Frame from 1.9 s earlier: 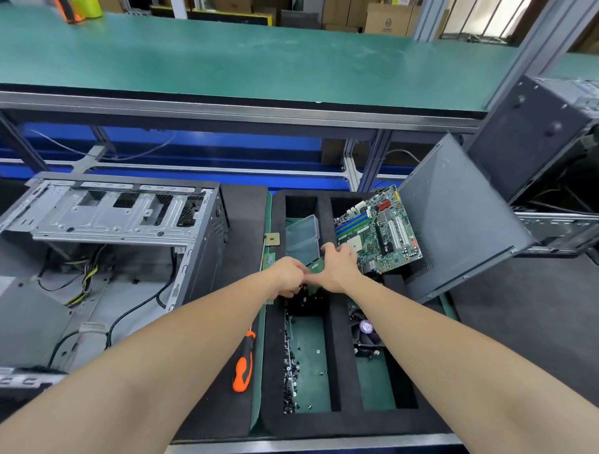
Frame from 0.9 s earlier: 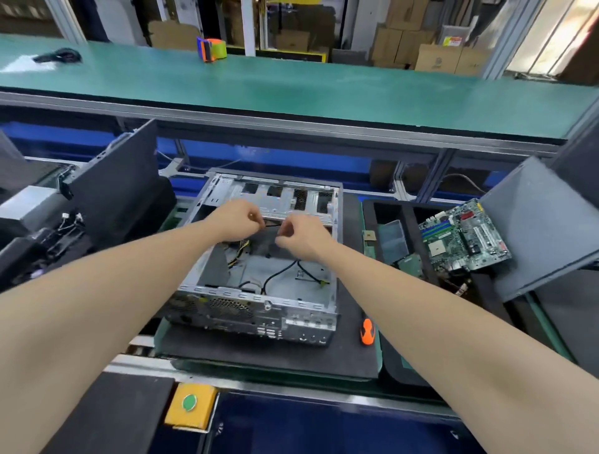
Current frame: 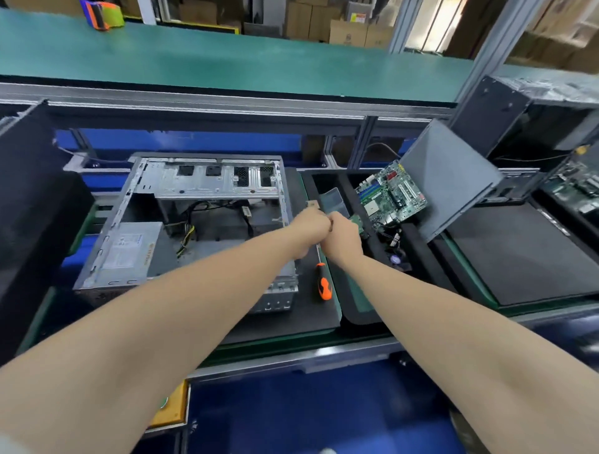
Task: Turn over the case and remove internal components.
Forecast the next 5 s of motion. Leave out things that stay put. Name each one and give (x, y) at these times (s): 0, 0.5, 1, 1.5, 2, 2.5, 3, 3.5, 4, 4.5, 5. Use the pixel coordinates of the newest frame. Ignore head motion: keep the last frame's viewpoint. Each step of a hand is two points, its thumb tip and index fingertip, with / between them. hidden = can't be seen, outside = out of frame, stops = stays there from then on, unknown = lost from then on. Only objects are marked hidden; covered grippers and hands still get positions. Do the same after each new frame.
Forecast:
orange and black screwdriver: (321, 271) (323, 282) (333, 247) (249, 210) (170, 254) (188, 262) (204, 271) (176, 262) (174, 384) outside outside
open metal computer case: (197, 229) (197, 229) (197, 229) (197, 229) (212, 233) (222, 238) (236, 242) stops
left hand: (321, 232)/(332, 233) (321, 259)/(328, 269) (337, 246)/(344, 249) (214, 222)/(223, 223) (165, 243)/(102, 215) (181, 254)/(112, 234) (197, 262)/(129, 237) (119, 218)/(139, 211) (126, 258)/(141, 242) (128, 299)/(141, 291) (181, 328)/(190, 326)
right hand: (325, 233)/(324, 230) (319, 270)/(327, 268) (329, 249)/(336, 248) (238, 221)/(259, 238) (150, 295)/(179, 276) (175, 305)/(198, 285) (190, 312)/(214, 295) (175, 255)/(183, 279) (153, 335)/(144, 381) (138, 420)/outside outside

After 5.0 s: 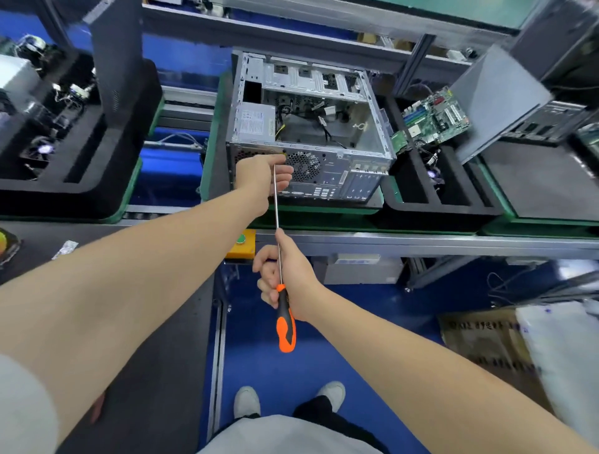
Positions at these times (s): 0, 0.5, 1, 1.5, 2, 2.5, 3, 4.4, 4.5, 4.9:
right hand: (275, 230)/(255, 272) (281, 230)/(261, 263) (281, 231)/(263, 264) (276, 227)/(267, 255) (276, 226)/(265, 246) (273, 227)/(263, 251) (280, 225)/(272, 246) (277, 228)/(267, 251) (275, 238)/(272, 256) (279, 244)/(275, 256)

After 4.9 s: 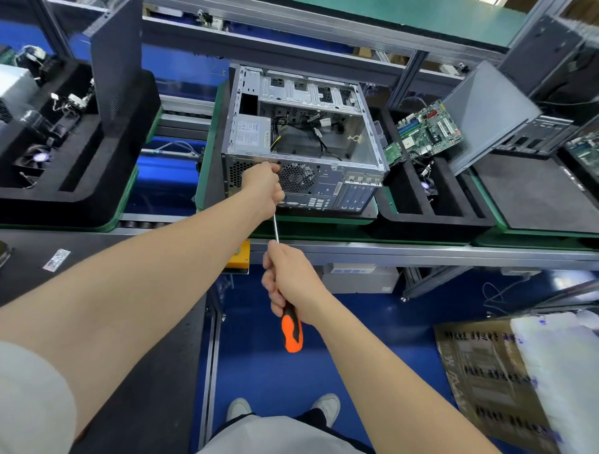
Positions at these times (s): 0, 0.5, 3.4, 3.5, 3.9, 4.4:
orange and black screwdriver: (282, 270) (282, 268) (284, 256) (276, 262) (279, 267) (288, 252)
right hand: (272, 254)/(268, 267) (272, 243)/(258, 256) (290, 267)/(288, 265) (270, 266)/(264, 278) unknown

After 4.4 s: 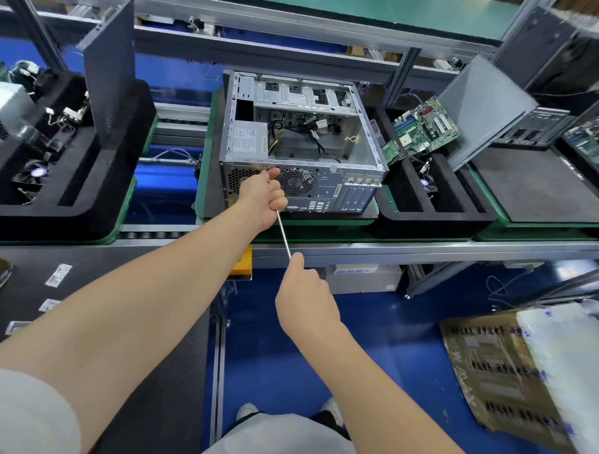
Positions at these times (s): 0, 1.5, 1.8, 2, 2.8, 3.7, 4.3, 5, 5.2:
orange and black screwdriver: (290, 257) (286, 274) (285, 276) (290, 272) (286, 275) (292, 276) (289, 275) stops
right hand: (297, 289)/(296, 270) (277, 252)/(261, 272) (271, 253)/(260, 265) (284, 270)/(277, 280) unknown

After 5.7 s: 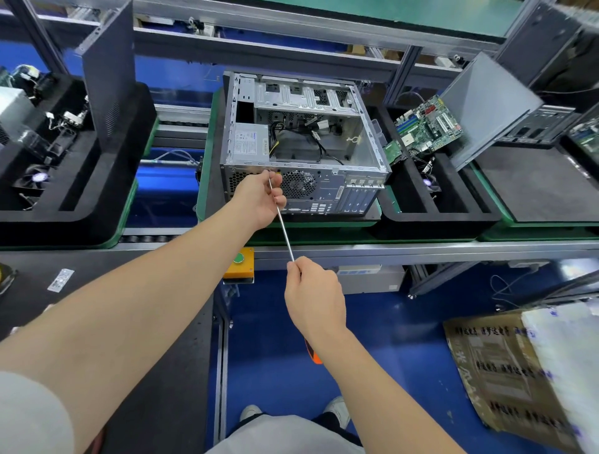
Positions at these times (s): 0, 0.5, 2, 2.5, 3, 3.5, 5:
orange and black screwdriver: (296, 270) (290, 278) (287, 276) (319, 270) (426, 215) (429, 195) (350, 192)
left hand: (268, 176)/(277, 177) (271, 178)/(276, 178) (271, 180)/(274, 181) (313, 177)/(316, 176) (408, 200)/(410, 200) (408, 196)/(404, 198) (350, 126)/(342, 111)
right hand: (295, 261)/(296, 282) (290, 264)/(283, 285) (284, 274)/(278, 284) (315, 268)/(318, 297) (418, 216)/(411, 231) (426, 194)/(419, 201) (354, 161)/(337, 169)

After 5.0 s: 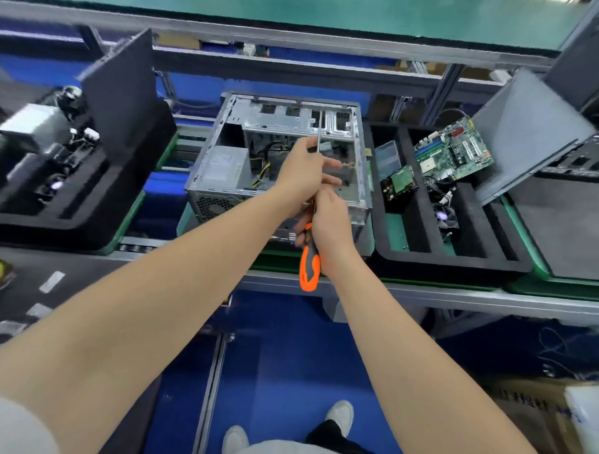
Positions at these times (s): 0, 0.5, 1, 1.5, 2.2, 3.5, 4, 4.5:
orange and black screwdriver: (311, 229) (186, 286) (188, 312) (193, 315) (171, 318) (187, 312) (170, 314) (194, 308)
left hand: (318, 156)/(315, 138) (172, 187)/(173, 170) (184, 217)/(197, 216) (191, 215)/(202, 204) (191, 211)/(204, 204) (197, 213)/(212, 207) (194, 215)/(206, 206) (200, 215)/(213, 209)
right hand: (316, 195)/(298, 203) (180, 259)/(176, 279) (188, 282)/(180, 309) (194, 282)/(185, 309) (173, 279)/(152, 303) (160, 284)/(142, 307) (143, 292)/(117, 328) (166, 316)/(172, 329)

